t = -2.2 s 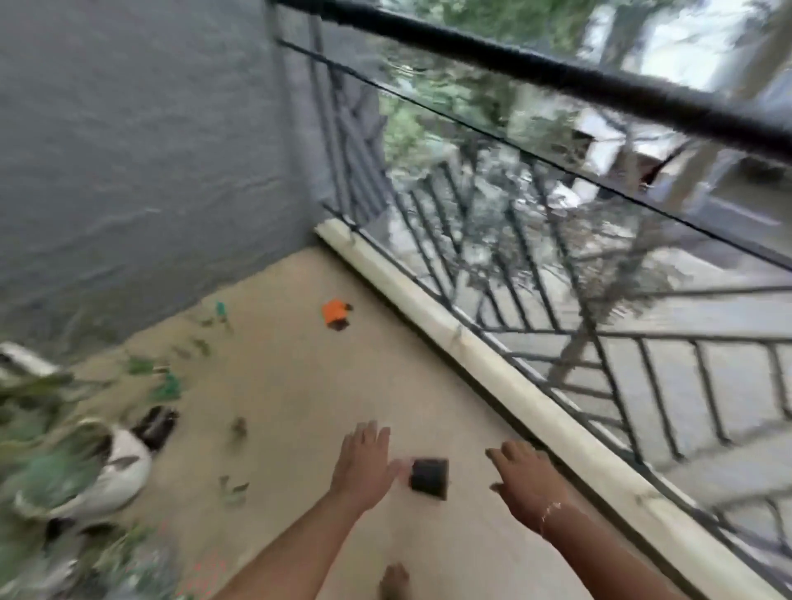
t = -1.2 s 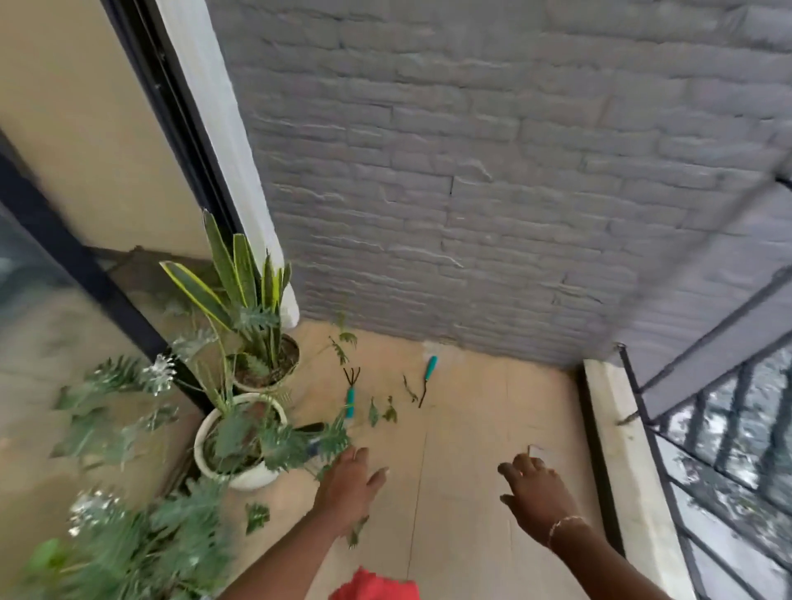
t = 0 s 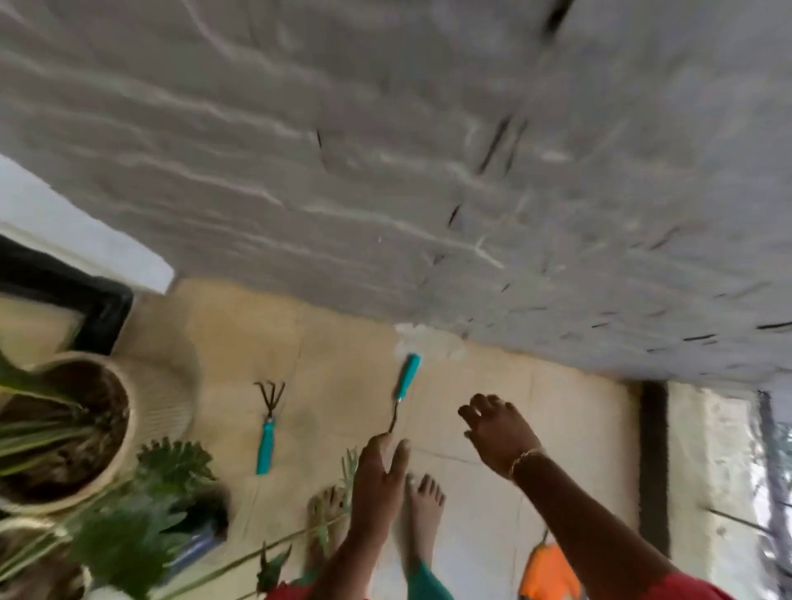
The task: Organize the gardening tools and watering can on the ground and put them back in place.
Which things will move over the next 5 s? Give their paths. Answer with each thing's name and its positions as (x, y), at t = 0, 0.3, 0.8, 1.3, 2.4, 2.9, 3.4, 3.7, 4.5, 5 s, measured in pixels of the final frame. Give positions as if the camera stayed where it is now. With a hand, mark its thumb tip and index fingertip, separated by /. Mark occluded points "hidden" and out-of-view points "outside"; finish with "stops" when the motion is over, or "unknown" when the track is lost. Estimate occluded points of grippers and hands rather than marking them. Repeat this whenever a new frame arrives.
teal-handled weeder: (402, 390) (402, 390) (413, 364) (456, 421) hidden hidden hidden hidden hidden hidden
left hand: (406, 444)/(395, 439) (384, 405)/(383, 410) (379, 376)/(389, 385) (379, 445)/(365, 440) outside unknown
right hand: (467, 430)/(460, 406) (429, 402)/(420, 390) (402, 391)/(400, 386) (477, 438)/(472, 423) unknown

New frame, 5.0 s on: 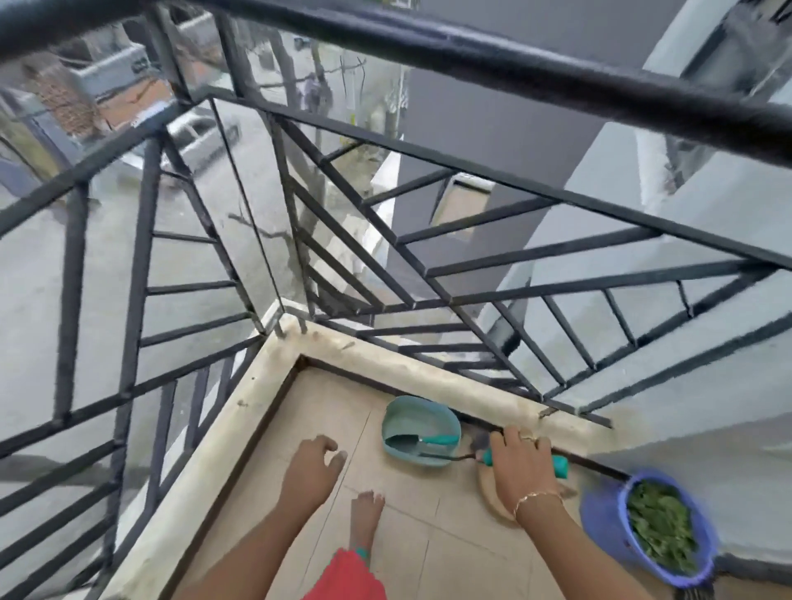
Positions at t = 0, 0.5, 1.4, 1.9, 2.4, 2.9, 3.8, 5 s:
teal-handled weeder: (484, 456) (447, 403) (423, 426) (427, 433) stops
left hand: (343, 450)/(337, 447) (386, 406)/(381, 404) (392, 402)/(386, 399) (383, 466)/(370, 460) (301, 544)/(274, 528) outside unknown
right hand: (504, 472)/(500, 446) (455, 402)/(454, 394) (433, 431)/(431, 419) (465, 418)/(451, 397) (391, 414)/(361, 409) outside unknown

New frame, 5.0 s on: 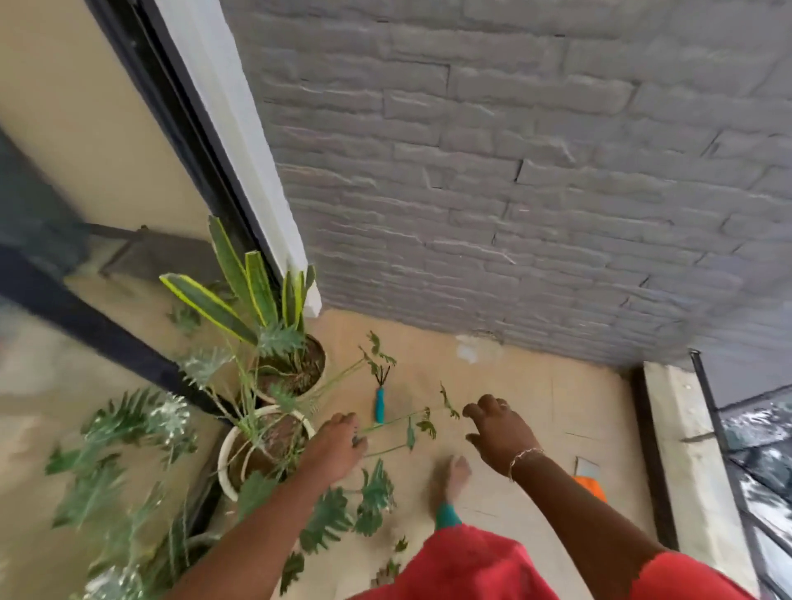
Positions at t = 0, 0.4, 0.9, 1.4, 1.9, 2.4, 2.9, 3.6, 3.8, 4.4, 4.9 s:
teal-handled three-prong hand rake: (380, 392) (380, 392) (380, 392) (383, 392) (431, 320) (535, 263) (697, 502) outside hidden hidden hidden
left hand: (366, 434)/(356, 423) (394, 365)/(386, 369) (396, 385)/(386, 386) (388, 401)/(379, 400) (442, 334)/(431, 332) (535, 285)/(525, 273) (636, 442)/(642, 417) outside unknown
right hand: (466, 430)/(464, 405) (470, 342)/(465, 331) (433, 378)/(428, 363) (429, 390)/(426, 375) (464, 315)/(457, 308) (527, 262)/(531, 273) (698, 504)/(697, 511) unknown

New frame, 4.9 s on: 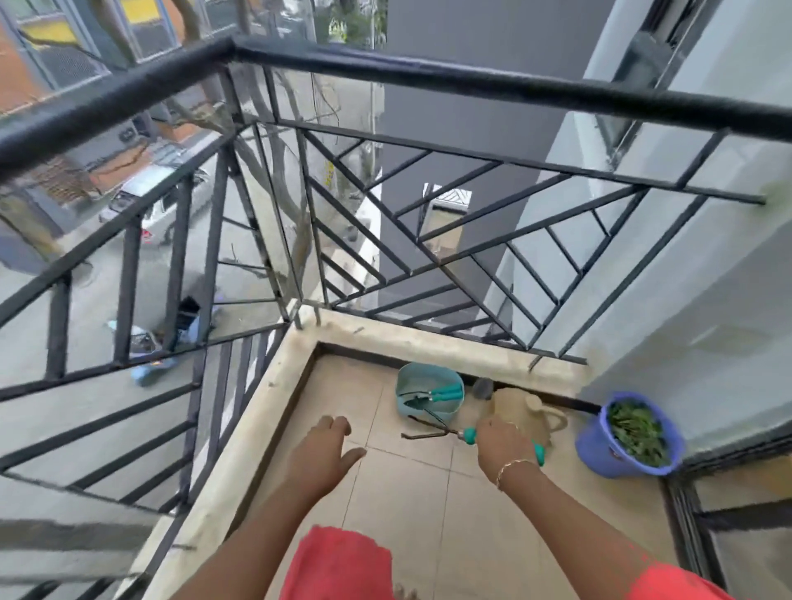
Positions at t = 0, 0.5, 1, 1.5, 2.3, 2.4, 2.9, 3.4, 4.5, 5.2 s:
teal-handled three-prong hand rake: (468, 435) (466, 352) (443, 367) (434, 380) (418, 382) (418, 382) (418, 382) hidden hidden hidden
left hand: (365, 445)/(347, 428) (390, 343)/(378, 340) (410, 373)/(402, 369) (405, 391)/(399, 385) (373, 353)/(362, 347) (365, 351)/(352, 346) (331, 455)/(308, 469) outside unknown
right hand: (494, 437)/(485, 428) (483, 346)/(477, 342) (449, 364)/(447, 365) (442, 380)/(438, 375) (433, 335)/(418, 318) (428, 329)/(416, 313) (400, 359)/(374, 356) outside unknown

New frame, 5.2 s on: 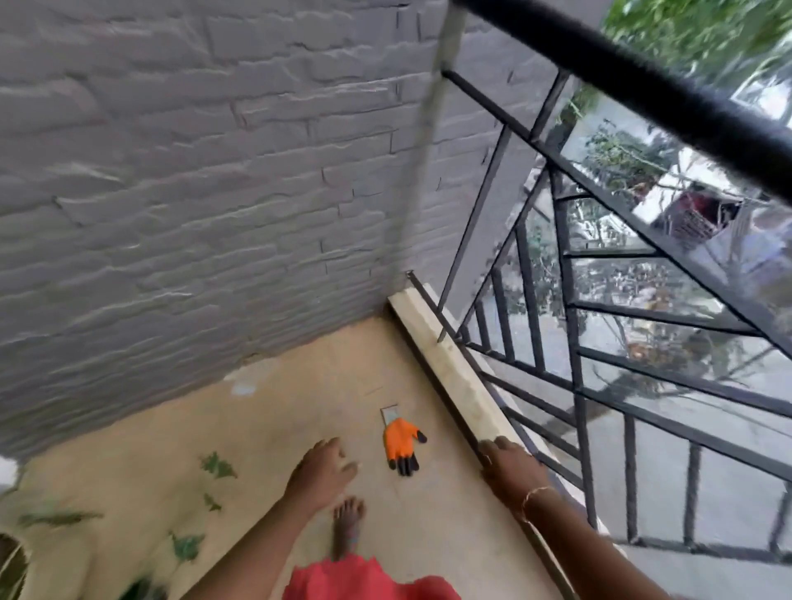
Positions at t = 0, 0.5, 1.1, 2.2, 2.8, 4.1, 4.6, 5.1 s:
orange and black gardening glove: (400, 439) (400, 439) (398, 458) outside outside hidden hidden hidden
left hand: (359, 463)/(344, 460) (372, 444)/(372, 442) (382, 435)/(377, 436) outside outside unknown
right hand: (480, 465)/(476, 440) (412, 425)/(412, 417) (402, 432)/(402, 429) outside outside outside unknown

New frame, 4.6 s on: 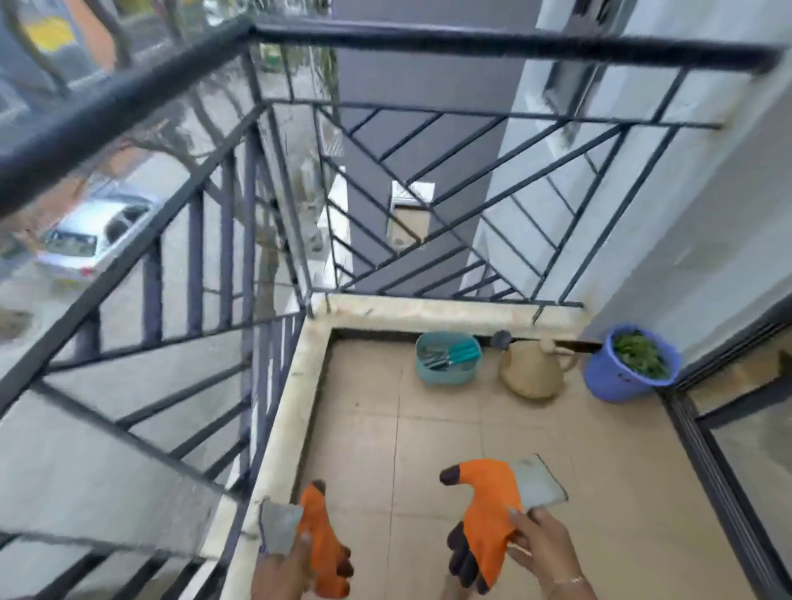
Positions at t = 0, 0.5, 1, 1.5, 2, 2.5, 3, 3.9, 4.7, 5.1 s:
orange and black gardening glove: hidden (397, 377) (446, 340) (446, 332) (446, 332) (446, 332) (446, 332) (429, 314) stops
orange and black gardening glove: (494, 510) (465, 353) (456, 354) (456, 354) (456, 354) (456, 354) (456, 354) (456, 354) (462, 344) (473, 323)
right hand: (506, 514)/(519, 525) (519, 292)/(521, 286) (536, 276)/(538, 272) (505, 288)/(507, 282) (466, 331)/(467, 327) (465, 326)/(461, 326) (452, 330)/(456, 329) (467, 338)/(465, 336) (471, 326)/(468, 321) (473, 309)/(469, 310)

